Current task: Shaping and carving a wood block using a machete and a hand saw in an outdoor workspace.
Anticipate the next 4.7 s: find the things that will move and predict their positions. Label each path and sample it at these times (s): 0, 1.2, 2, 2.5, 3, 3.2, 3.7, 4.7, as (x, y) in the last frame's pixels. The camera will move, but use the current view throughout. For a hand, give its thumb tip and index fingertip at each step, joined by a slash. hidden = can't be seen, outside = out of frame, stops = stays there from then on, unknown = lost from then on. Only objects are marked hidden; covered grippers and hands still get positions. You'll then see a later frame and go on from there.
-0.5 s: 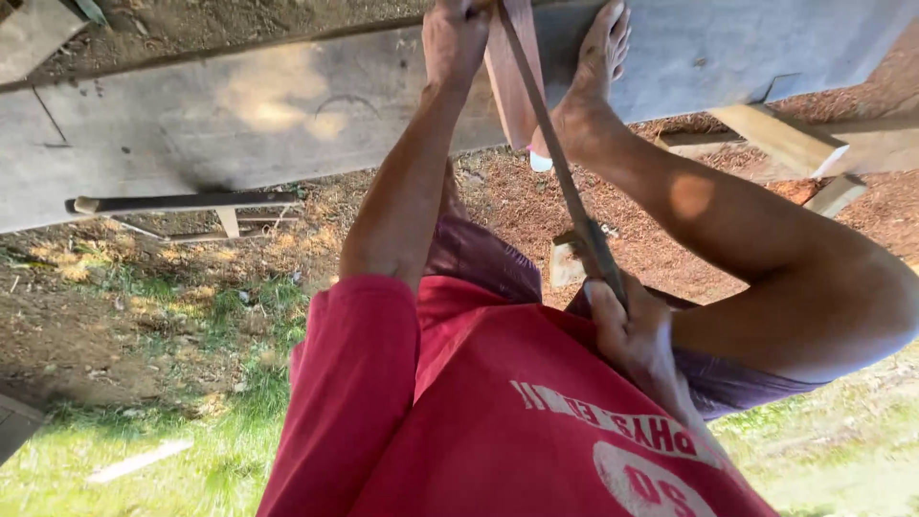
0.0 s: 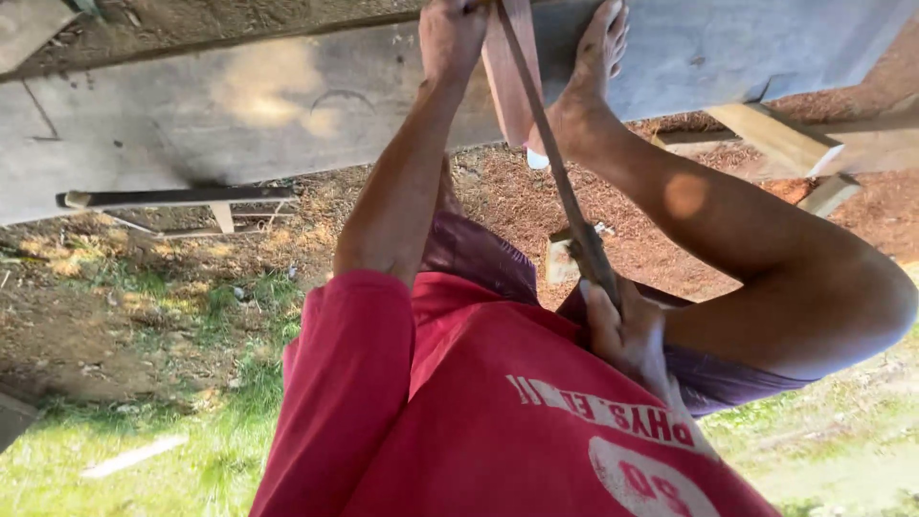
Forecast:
reddish wood block: (510, 69) (506, 62) (515, 58) (513, 66) (508, 65) (506, 50) (508, 80) (516, 76)
hand saw with wooden handle: (544, 126) (516, 27) (549, 121) (548, 115) (559, 63) (823, 73) (845, 47) (561, 59)
left hand: (478, 9)/outside outside outside (486, 5)/(475, 8) (471, 10)/(447, 5) (546, 55)/(455, 29) (519, 124)/(459, 69) (531, 88)/(483, 56)
right hand: (586, 269)/(584, 254) (555, 138)/(553, 125) (583, 272)/(578, 275) (581, 255)/(575, 251) (625, 201)/(625, 182) (839, 254)/(804, 266) (894, 168)/(831, 181) (603, 164)/(589, 181)

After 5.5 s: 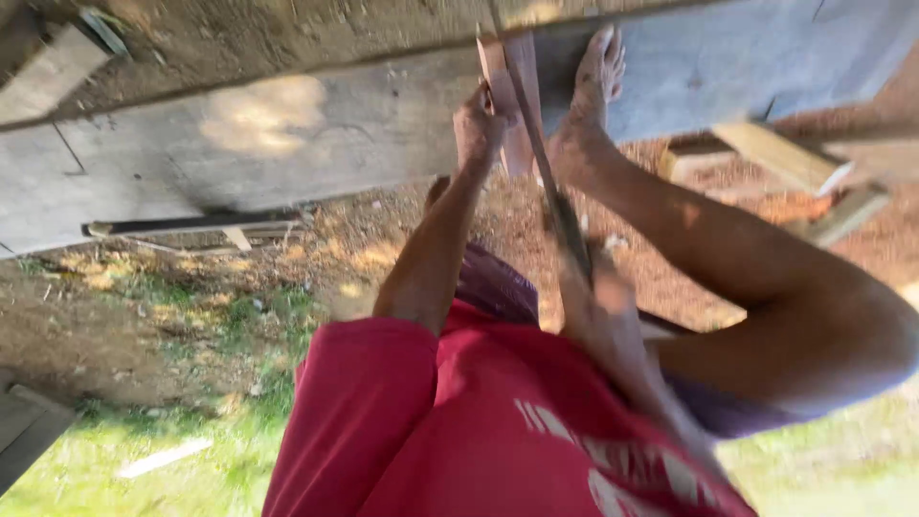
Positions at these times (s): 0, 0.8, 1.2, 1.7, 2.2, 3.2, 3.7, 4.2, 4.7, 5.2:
reddish wood block: (511, 101) (509, 105) (508, 108) (504, 97) (507, 103) (503, 114) (512, 145) (423, 116) (421, 124) (422, 111)
hand saw with wooden handle: (530, 122) (517, 76) (520, 73) (515, 77) (523, 92) (824, 103) (818, 123) (802, 143) (789, 160) (751, 122)
left hand: (510, 113)/(487, 74) (518, 112)/(500, 83) (506, 117)/(495, 84) (489, 106)/(492, 92) (502, 109)/(497, 101) (520, 157)/(460, 103) (521, 172)/(466, 127) (425, 154)/(399, 93) (424, 155)/(393, 89) (422, 151)/(393, 81)
right hand: (570, 276)/(573, 251) (568, 157)/(560, 168) (547, 155)/(550, 167) (542, 170)/(543, 191) (544, 182)/(545, 201) (800, 226)/(804, 226) (867, 187)/(810, 217) unknown

